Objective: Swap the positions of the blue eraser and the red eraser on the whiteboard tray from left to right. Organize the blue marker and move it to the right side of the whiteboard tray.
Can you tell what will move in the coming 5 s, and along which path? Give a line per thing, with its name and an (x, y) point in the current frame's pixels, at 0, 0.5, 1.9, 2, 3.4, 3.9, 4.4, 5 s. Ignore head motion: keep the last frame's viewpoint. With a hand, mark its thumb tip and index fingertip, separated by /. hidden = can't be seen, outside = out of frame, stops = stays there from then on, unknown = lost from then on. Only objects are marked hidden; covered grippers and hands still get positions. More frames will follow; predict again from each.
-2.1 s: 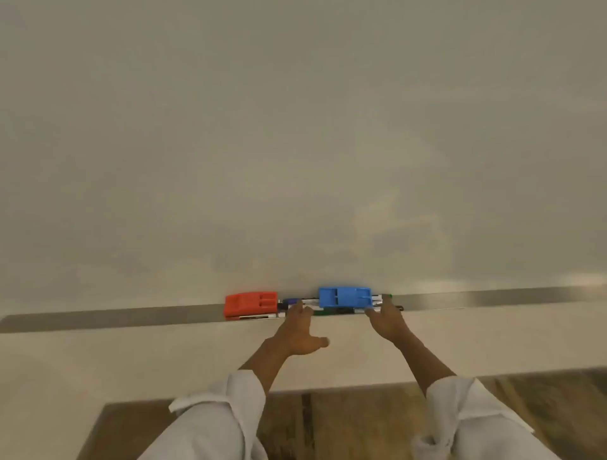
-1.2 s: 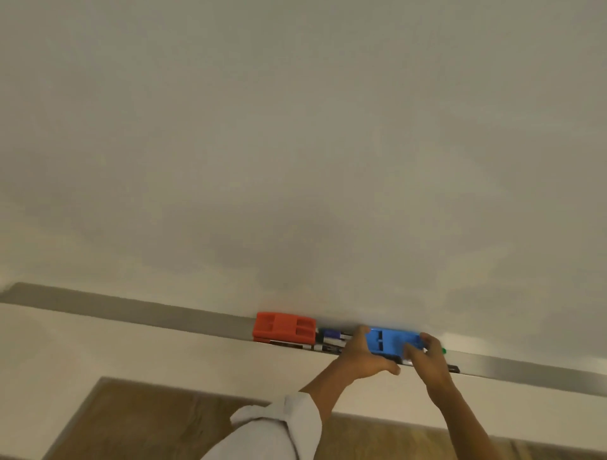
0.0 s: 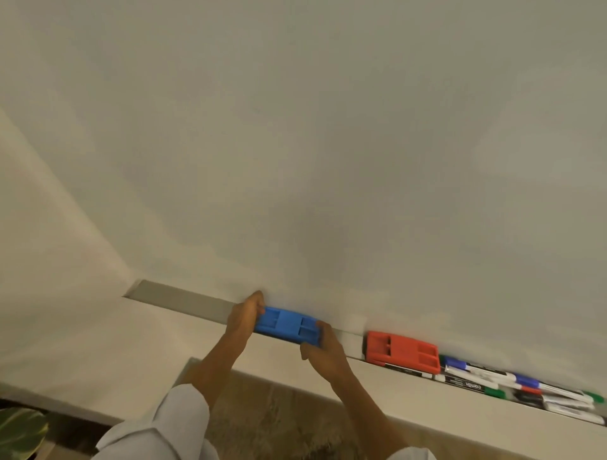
red eraser: (402, 352) (402, 352) (350, 337) (352, 340) stops
blue-capped marker: hidden hidden (424, 366) (424, 366) (424, 366) (423, 367) (427, 366) (487, 384)
left hand: (264, 302)/(264, 313) (352, 343)/(339, 336) (364, 358)/(348, 331) (363, 362)/(347, 331) (445, 398)/(420, 360) (445, 395)/(419, 355) (449, 395)/(422, 350) (503, 429)/(461, 365)
right hand: (304, 351)/(312, 325) (408, 349)/(423, 347) (363, 364)/(363, 347) (368, 365)/(366, 350) (493, 407)/(499, 397) (466, 400)/(478, 379) (457, 396)/(470, 373) (511, 405)/(538, 398)

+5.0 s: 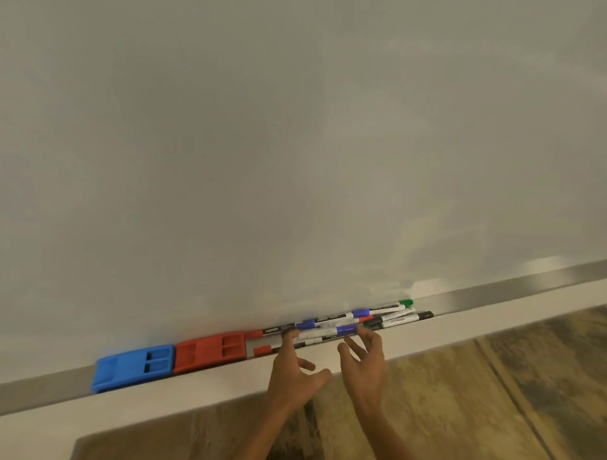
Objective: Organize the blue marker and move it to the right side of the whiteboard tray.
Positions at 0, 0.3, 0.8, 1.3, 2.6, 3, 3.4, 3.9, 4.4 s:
blue-capped marker: (328, 332) (350, 329) (386, 313) (403, 309) (445, 293) stops
blue-capped marker: (377, 310) (377, 310) (377, 310) (377, 310) (377, 310) (377, 310) (382, 311) (382, 311) (391, 308)
left hand: (333, 369)/(300, 329) (358, 370)/(324, 324) (400, 351)/(368, 309) (420, 345)/(382, 304) (471, 323)/(457, 308) (445, 321)/(434, 307) (394, 317)/(375, 308) stops
right hand: (340, 344)/(357, 328) (363, 338)/(382, 326) (403, 319)/(420, 311) (418, 317)/(434, 307) (460, 303)/(466, 288) (450, 307)/(458, 295) (402, 313)/(408, 300) (399, 316)/(406, 303) (407, 311)/(415, 297)

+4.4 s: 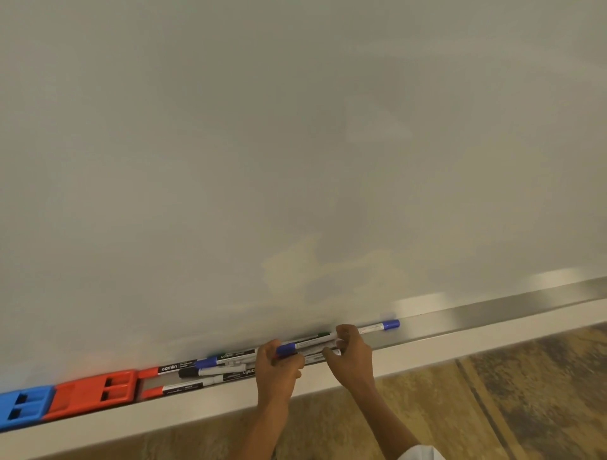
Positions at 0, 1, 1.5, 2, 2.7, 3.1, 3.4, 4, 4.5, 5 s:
blue-capped marker: (375, 328) (375, 328) (377, 323) (378, 314) (376, 327) (376, 327) (383, 328) (386, 334) (379, 336) (381, 334)
blue-capped marker: (306, 343) (389, 342) stops
left hand: (301, 359)/(283, 341) (368, 337)/(357, 328) (381, 334)/(366, 325) (384, 329)/(383, 307) (364, 329)/(363, 335) (361, 333)/(361, 337) (364, 334)/(363, 340) (364, 343)/(367, 337) (343, 329)/(350, 334) (200, 368)/(199, 362)
right hand: (322, 348)/(335, 330) (399, 335)/(413, 320) (397, 312)/(411, 310) (370, 315)/(371, 306) (406, 335)/(412, 322) (404, 327)/(407, 318) (405, 324)/(411, 316) (408, 329)/(413, 321) (398, 328)/(405, 319) (273, 370)/(278, 344)

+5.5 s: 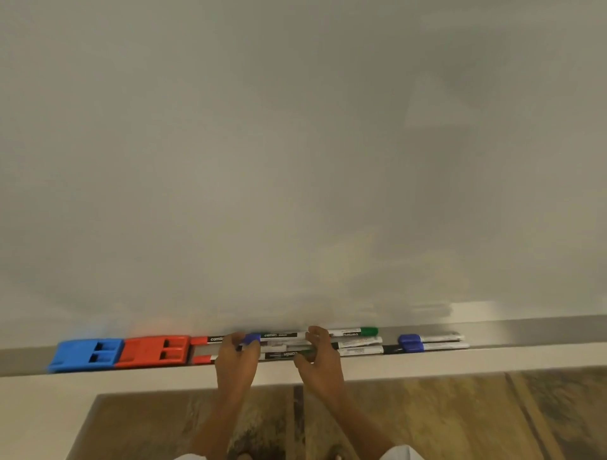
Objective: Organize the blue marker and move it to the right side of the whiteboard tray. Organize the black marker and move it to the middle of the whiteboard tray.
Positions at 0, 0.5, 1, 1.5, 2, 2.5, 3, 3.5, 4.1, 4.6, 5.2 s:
blue-capped marker: (276, 337) (402, 326) (428, 328) stops
black-capped marker: (355, 342) hidden hidden hidden hidden (351, 343) (350, 344) (347, 338) (224, 350) (239, 341) (243, 341)
left hand: (256, 347)/(249, 336) (389, 352)/(378, 328) (423, 357)/(408, 331) (423, 362)/(404, 331) (400, 361)/(387, 333) (338, 369)/(322, 348) (343, 366)/(325, 340) (338, 363)/(321, 334) (221, 362)/(197, 346) (233, 360)/(218, 342) (237, 359)/(222, 340)
right hand: (296, 356)/(309, 328) (421, 342)/(436, 326) (448, 339)/(462, 323) (446, 339)/(464, 324) (439, 341)/(451, 323) (371, 354)/(381, 336) (374, 353)/(383, 333) (376, 355)/(384, 334) (259, 373)/(264, 347) (264, 366)/(276, 341) (267, 362)/(282, 337)

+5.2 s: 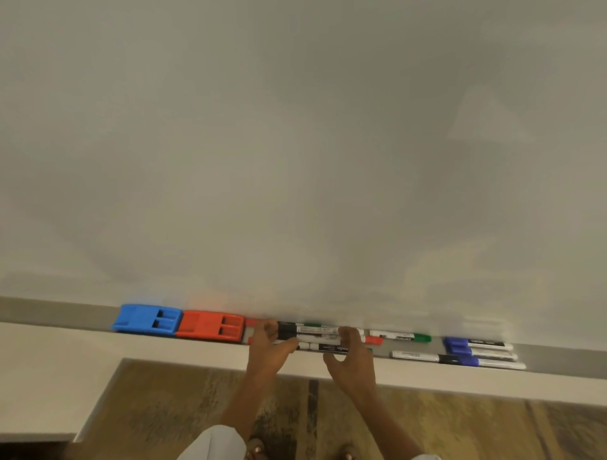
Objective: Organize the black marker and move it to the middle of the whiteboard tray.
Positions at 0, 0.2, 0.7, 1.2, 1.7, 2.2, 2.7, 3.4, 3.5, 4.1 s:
black-capped marker: (425, 357) (425, 357) (425, 357) (431, 357) (427, 357) (412, 355) (350, 337) (317, 326) (314, 324) (306, 324)
left hand: (296, 345)/(280, 326) (295, 341)/(276, 323) (405, 377)/(398, 355) (437, 373)/(410, 343) (434, 369)/(406, 346) (405, 353)/(404, 347) (361, 338)/(340, 308) (309, 338)/(290, 325) (307, 337)/(288, 322) (306, 354)/(283, 325)
right hand: (323, 353)/(338, 331) (334, 352)/(348, 331) (448, 372)/(465, 361) (443, 373)/(464, 356) (435, 373)/(455, 355) (423, 362)/(442, 350) (337, 365)/(340, 333) (331, 324)/(348, 320) (335, 324)/(344, 319) (336, 340)/(339, 322)

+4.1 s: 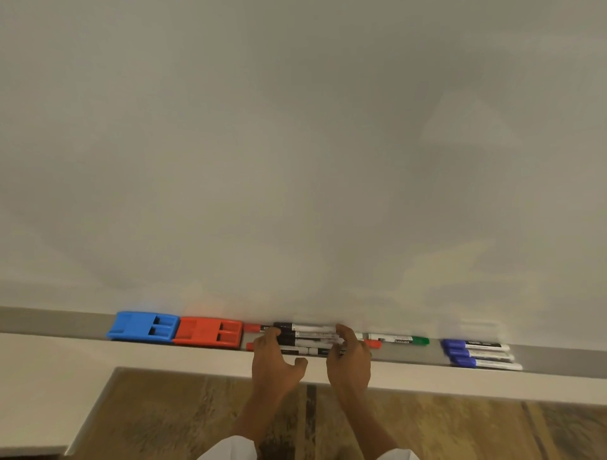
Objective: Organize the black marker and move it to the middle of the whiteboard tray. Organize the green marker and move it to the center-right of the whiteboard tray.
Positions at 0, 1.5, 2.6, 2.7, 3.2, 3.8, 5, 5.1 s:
green-capped marker: (332, 353) (344, 352) (409, 355) (409, 356) stops
green-capped marker: (398, 340) (398, 340) (398, 340) (398, 340) (403, 339) (412, 335) (401, 348) (400, 347)
left hand: (305, 359)/(282, 330) (354, 373)/(339, 341) (391, 353)/(380, 352) (395, 357)/(382, 352) (402, 354)/(384, 330) (399, 358)/(393, 337) (384, 342)/(379, 343) (383, 342)/(378, 344)
right hand: (335, 344)/(338, 326) (365, 353)/(379, 346) (429, 361)/(441, 354) (430, 361)/(443, 351) (425, 355)/(434, 341) (426, 335)/(442, 330) (415, 368)/(427, 345) (416, 368)/(427, 345)

